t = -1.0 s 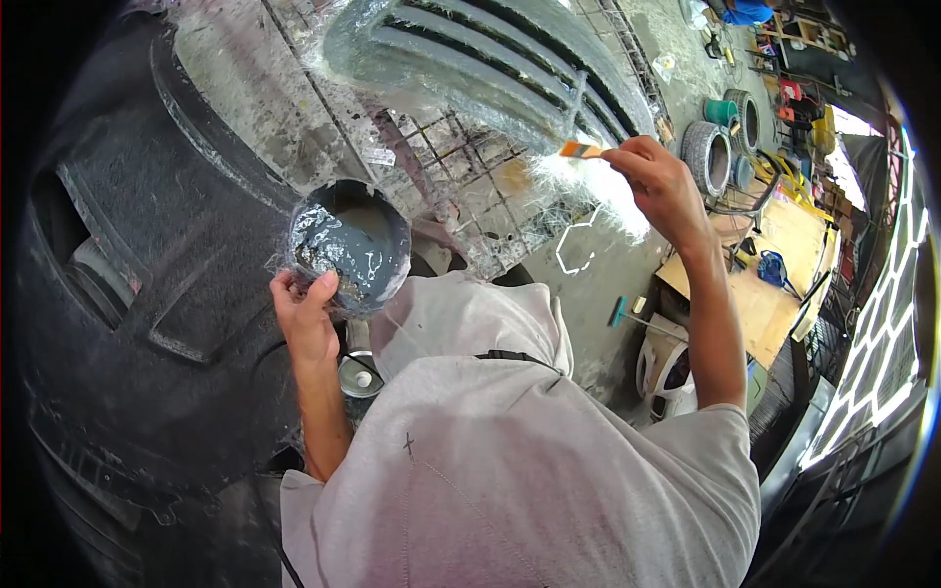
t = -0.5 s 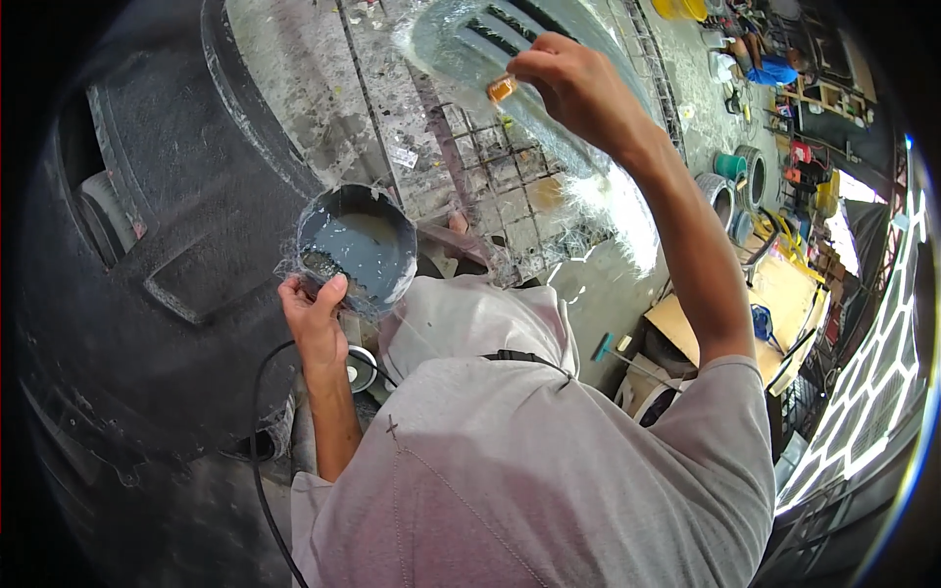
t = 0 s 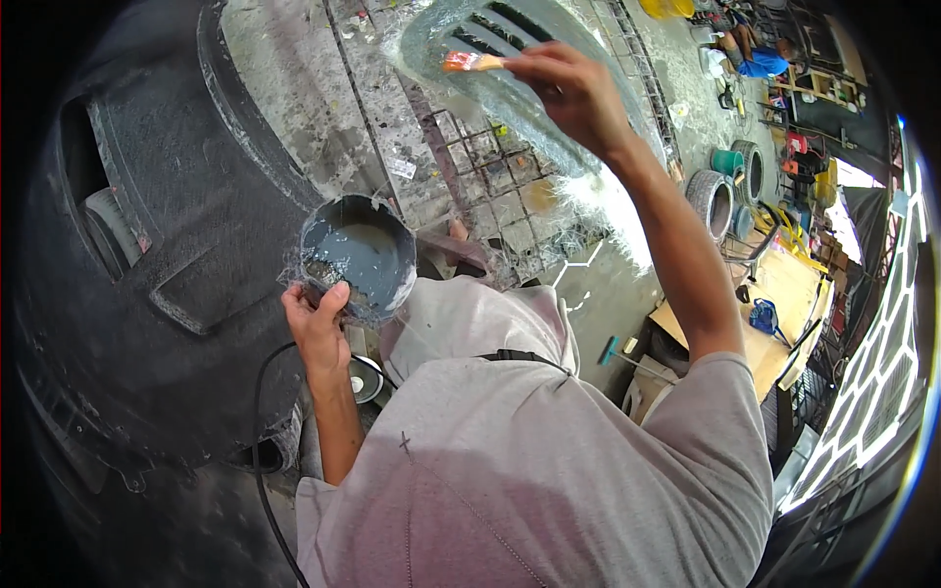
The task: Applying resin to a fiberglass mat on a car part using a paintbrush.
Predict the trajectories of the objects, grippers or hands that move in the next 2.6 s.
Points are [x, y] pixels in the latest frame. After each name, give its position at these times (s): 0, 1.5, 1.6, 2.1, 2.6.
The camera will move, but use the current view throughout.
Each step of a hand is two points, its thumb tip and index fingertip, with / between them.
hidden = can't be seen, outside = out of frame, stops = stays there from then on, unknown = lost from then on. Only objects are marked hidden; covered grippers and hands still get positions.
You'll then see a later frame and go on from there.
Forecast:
dark gray resin container: [356, 260] [503, 282] [528, 281] [565, 272] [512, 236]
wooden-handled paintbrush with orange bristles: [493, 63] [611, 257] [598, 265] [605, 275] [590, 235]
left hand: [337, 287]/[311, 273] [498, 303]/[443, 283] [531, 298]/[472, 274] [577, 288]/[519, 255] [502, 254]/[449, 223]
right hand: [524, 79]/[510, 68] [617, 271]/[619, 259] [604, 280]/[612, 269] [604, 288]/[610, 281] [615, 234]/[605, 233]

